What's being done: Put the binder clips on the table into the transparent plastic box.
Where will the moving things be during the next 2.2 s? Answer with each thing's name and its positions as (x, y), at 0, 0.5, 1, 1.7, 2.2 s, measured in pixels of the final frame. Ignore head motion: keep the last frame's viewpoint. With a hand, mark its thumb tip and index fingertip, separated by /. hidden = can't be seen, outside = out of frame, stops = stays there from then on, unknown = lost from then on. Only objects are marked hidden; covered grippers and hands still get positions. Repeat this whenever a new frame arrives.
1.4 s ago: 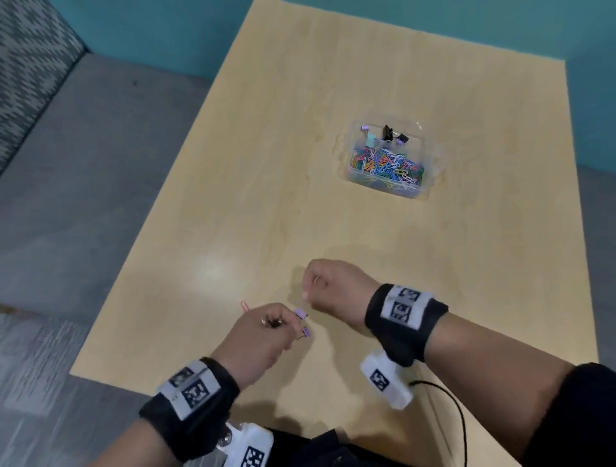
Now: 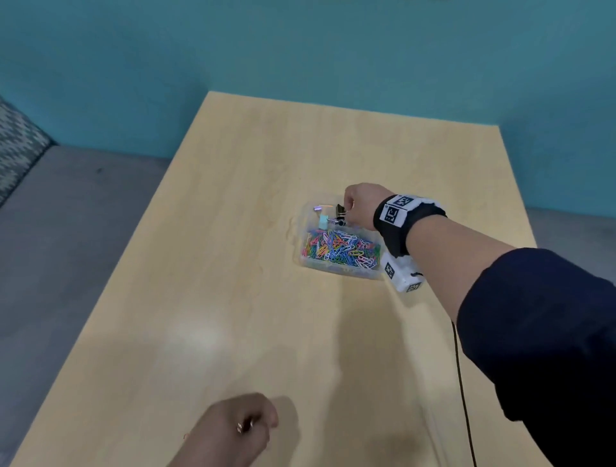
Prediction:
bunch of black binder clips: (246, 425) (327, 197) hidden hidden hidden
red paper clip: (186, 436) hidden hidden hidden (280, 303)
left hand: (264, 430)/(279, 440) (330, 209)/(338, 210) (334, 204)/(344, 191) (177, 452)/(184, 456) (269, 306)/(278, 307)
right hand: (354, 212)/(351, 209) (444, 346)/(438, 319) (464, 436)/(454, 400) (455, 425)/(453, 398) (453, 428)/(451, 401)

